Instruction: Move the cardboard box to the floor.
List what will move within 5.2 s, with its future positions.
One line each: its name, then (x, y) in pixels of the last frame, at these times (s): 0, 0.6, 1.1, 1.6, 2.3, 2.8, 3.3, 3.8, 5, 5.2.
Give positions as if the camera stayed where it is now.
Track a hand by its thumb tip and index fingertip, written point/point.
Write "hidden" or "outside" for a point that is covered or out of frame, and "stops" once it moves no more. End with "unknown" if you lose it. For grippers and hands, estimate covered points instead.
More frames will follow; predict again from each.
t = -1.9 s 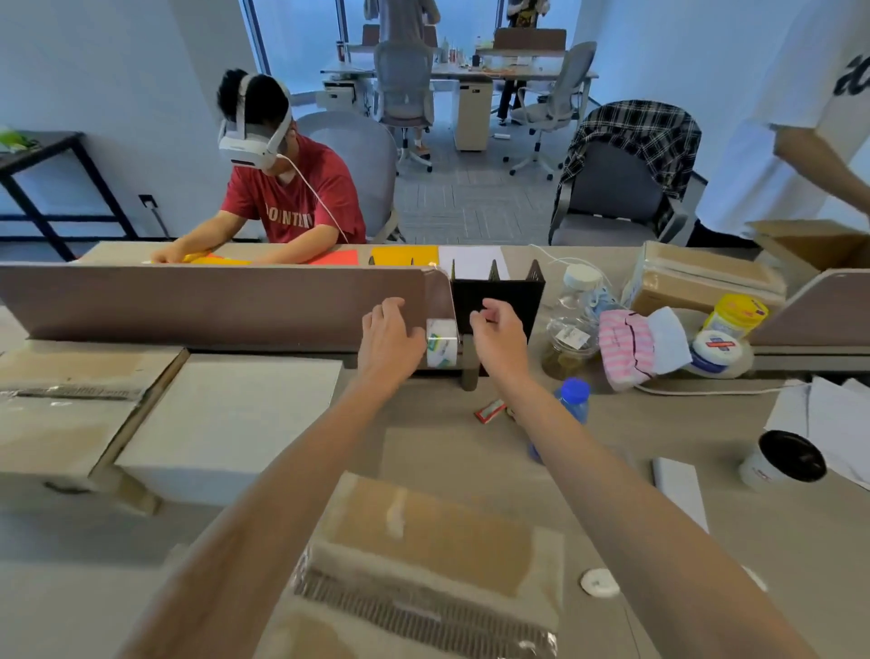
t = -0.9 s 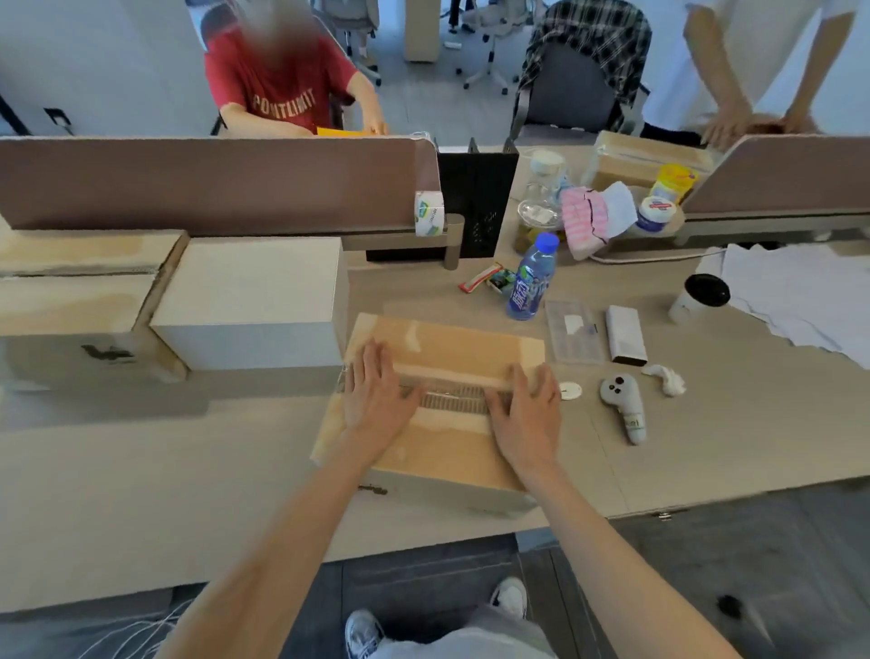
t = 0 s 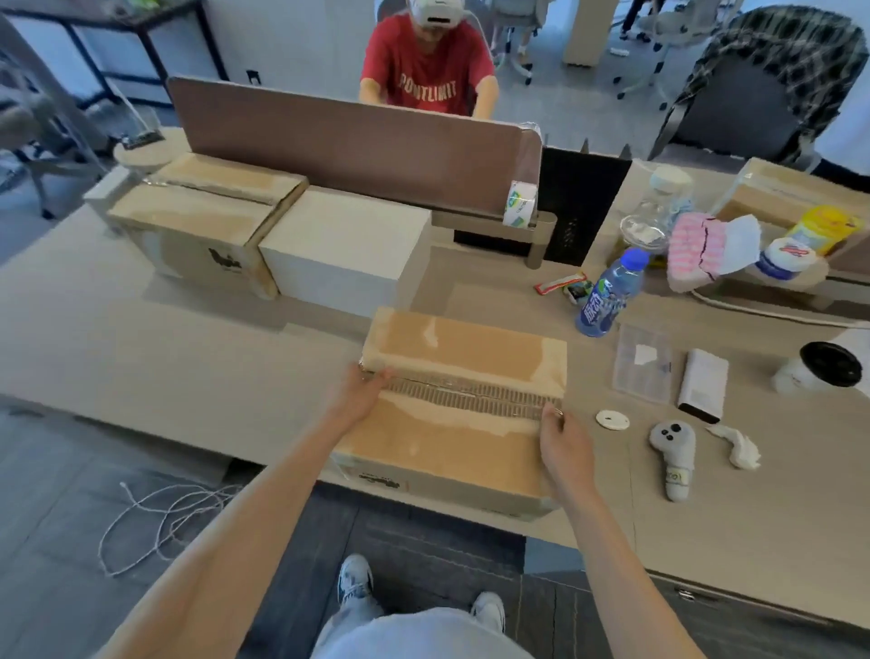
brown cardboard box with torn seam: (458, 408) (298, 442) (111, 441) outside outside outside outside (20, 243) (87, 295) (107, 309)
left hand: (392, 368)/(381, 375) (117, 491)/(136, 499) outside outside outside outside outside outside (65, 204)/(78, 200) (91, 231)/(99, 223)
right hand: (551, 403)/(537, 419) (355, 383)/(350, 410) (106, 354)/(117, 382) outside outside outside outside outside (3, 242)/outside (34, 269)/(32, 276)

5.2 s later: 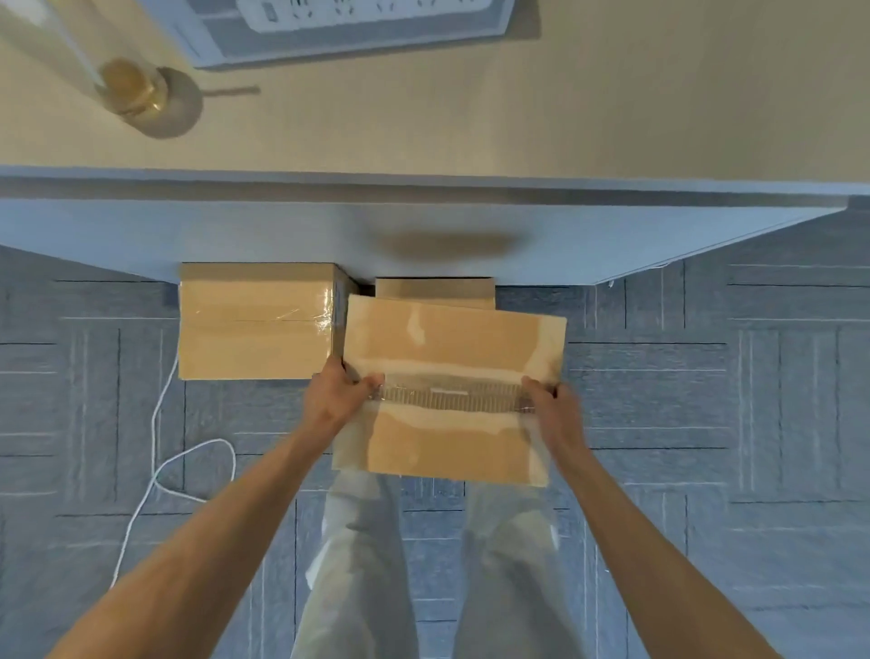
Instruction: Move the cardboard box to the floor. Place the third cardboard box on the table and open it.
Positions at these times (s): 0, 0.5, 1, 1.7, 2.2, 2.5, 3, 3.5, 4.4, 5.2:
brown cardboard box with torn seam: (451, 390) (439, 338) (425, 324) (408, 289) (408, 289) (408, 289) hidden hidden hidden hidden
left hand: (383, 373)/(352, 379) (394, 320)/(372, 323) (381, 317)/(381, 313) (721, 369)/(729, 373) outside outside outside outside outside outside
right hand: (524, 379)/(525, 393) (494, 321)/(503, 333) (492, 322)/(501, 317) (800, 469)/(785, 446) outside outside outside outside outside outside

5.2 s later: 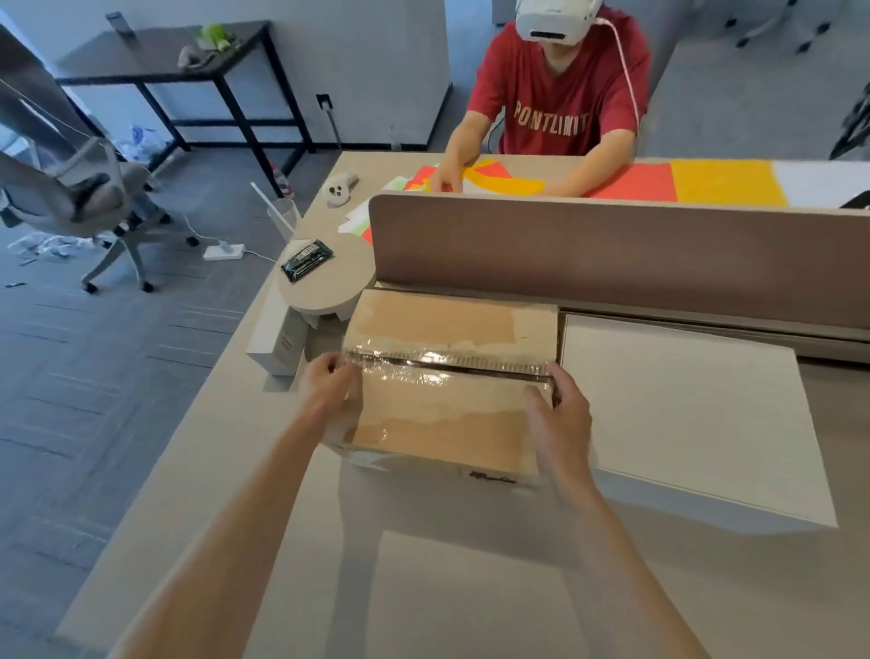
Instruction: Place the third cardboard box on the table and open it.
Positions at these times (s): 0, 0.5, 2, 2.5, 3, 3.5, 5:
brown cardboard box with printed logo: (446, 383) (391, 423) outside outside outside outside outside
left hand: (352, 367)/(356, 368) (230, 403)/(234, 401) outside outside outside outside outside
right hand: (529, 390)/(544, 361) (506, 481)/(512, 426) outside outside outside outside outside

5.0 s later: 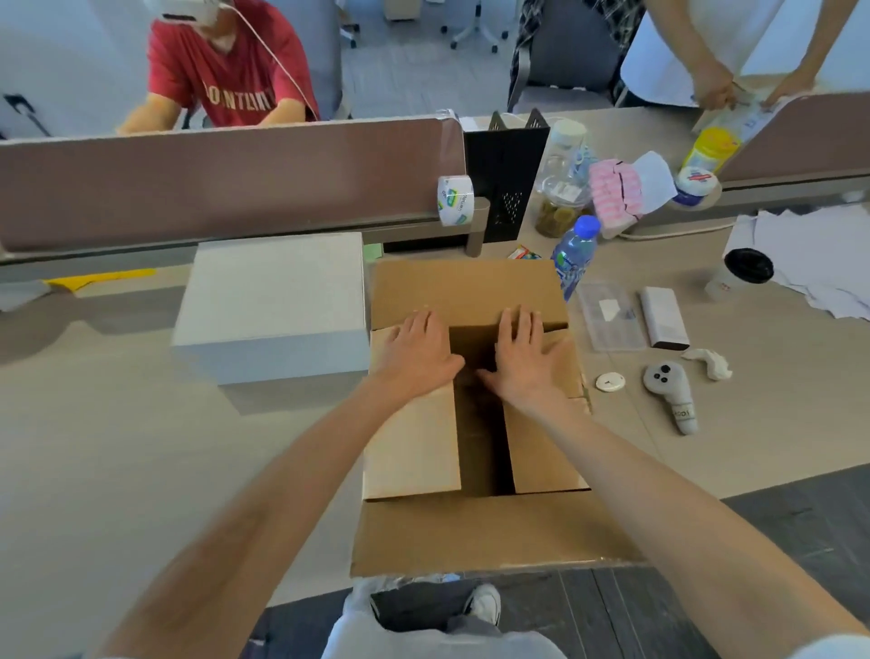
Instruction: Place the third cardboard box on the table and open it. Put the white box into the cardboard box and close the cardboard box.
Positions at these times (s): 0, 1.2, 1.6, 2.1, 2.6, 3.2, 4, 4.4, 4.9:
white box: (275, 304) (275, 304) (275, 304) (275, 304) (275, 304) (236, 296) (98, 223) outside (426, 292)
left hand: (457, 352)/(441, 310) (399, 402)/(401, 361) (413, 409)/(411, 372) (377, 430)/(367, 410) (213, 324)/(210, 300) (183, 283)/(175, 273) (86, 249)/(53, 203) (8, 196)/outside (324, 263)/(287, 165)
right hand: (481, 372)/(511, 308) (605, 322)/(605, 317) (622, 377)/(638, 328) (421, 334)/(418, 293) (287, 302)/(311, 268) (280, 274)/(332, 279) (223, 215)/(233, 189) (217, 115)/(248, 74) (563, 226)/(586, 176)

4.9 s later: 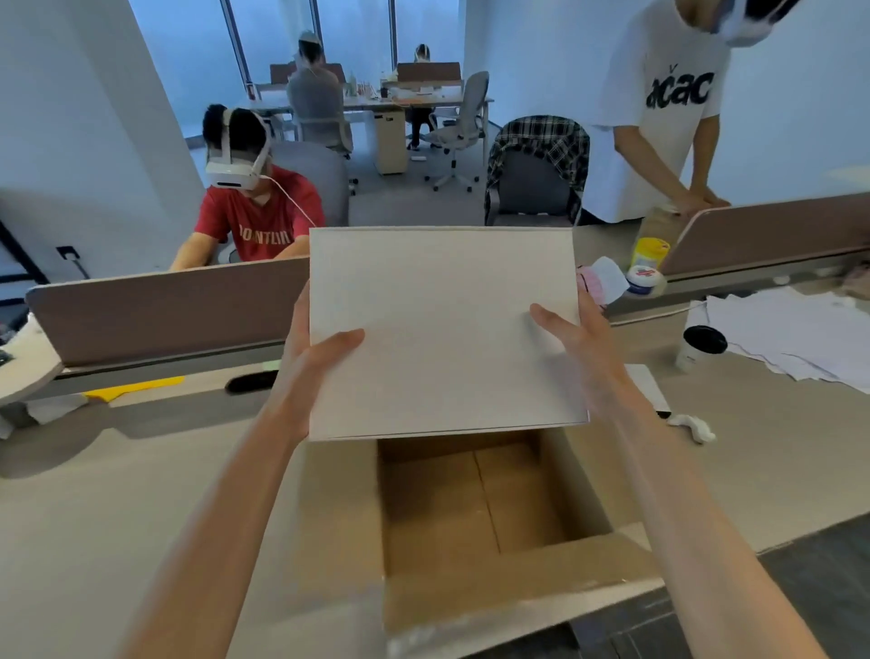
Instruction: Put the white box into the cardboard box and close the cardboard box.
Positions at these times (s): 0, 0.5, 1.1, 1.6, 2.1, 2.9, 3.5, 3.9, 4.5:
brown cardboard box with printed logo: (476, 510) (476, 510) (476, 510) (476, 510) (418, 487) (417, 478) (414, 480) (415, 473) (421, 489)
white box: (446, 333) (551, 444) (533, 458) (474, 479) (427, 492) stops
left hand: (364, 341)/(338, 279) (407, 418)/(400, 388) (420, 447)/(419, 438) (390, 472)/(362, 446) (259, 496)/(235, 473) (415, 585)/(412, 541) (323, 495)/(327, 495) (316, 493)/(324, 467) (271, 391)/(304, 396)
right hand: (529, 306)/(541, 274) (549, 394)/(552, 373) (553, 408)/(550, 402) (508, 445)/(525, 431) (523, 421)/(539, 398) (460, 597)/(429, 515) (463, 458)/(464, 464) (479, 440)/(461, 425) (499, 350)/(476, 369)

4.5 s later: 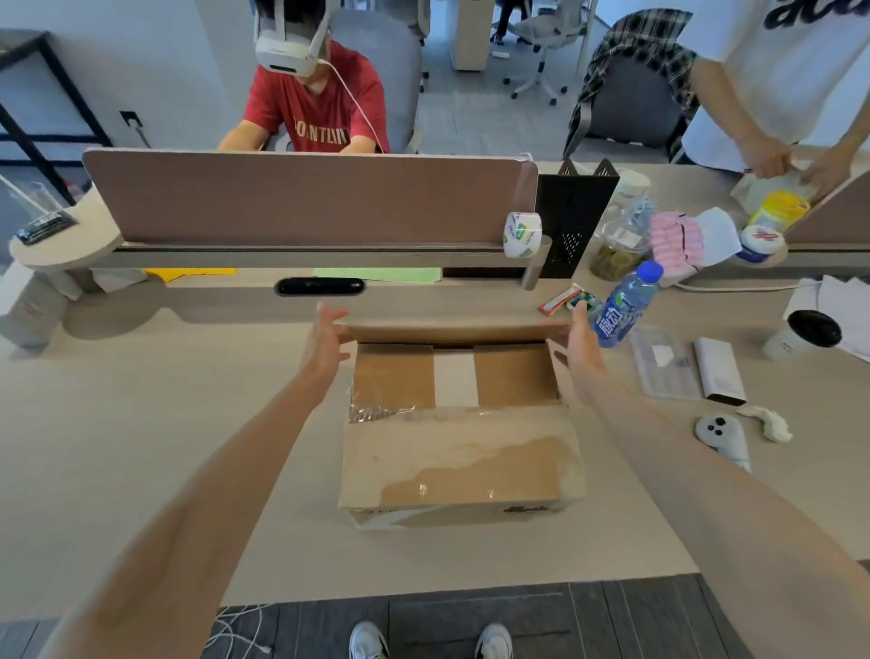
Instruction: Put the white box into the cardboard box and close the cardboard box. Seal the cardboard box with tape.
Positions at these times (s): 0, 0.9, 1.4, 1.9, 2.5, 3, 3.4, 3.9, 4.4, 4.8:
roll of clear tape: (522, 235) (522, 235) (522, 235) (522, 235) (522, 243) (529, 237) (547, 213) (509, 267) (422, 369) (423, 366)
left hand: (323, 305)/(355, 315) (417, 395)/(414, 374) (436, 364)/(431, 342) (488, 255)/(492, 248) (524, 167)/(518, 174) (542, 148)/(541, 153) (577, 114)/(577, 120) (458, 191)/(459, 197) (322, 364)/(319, 358) (310, 389)/(315, 393)
right hand: (576, 303)/(543, 318) (486, 386)/(490, 358) (507, 343)/(505, 346) (539, 235)/(552, 223) (528, 218)/(526, 224) (542, 207)/(540, 211) (569, 180)/(565, 184) (514, 224)/(507, 222) (392, 340)/(399, 345) (386, 345)/(390, 355)

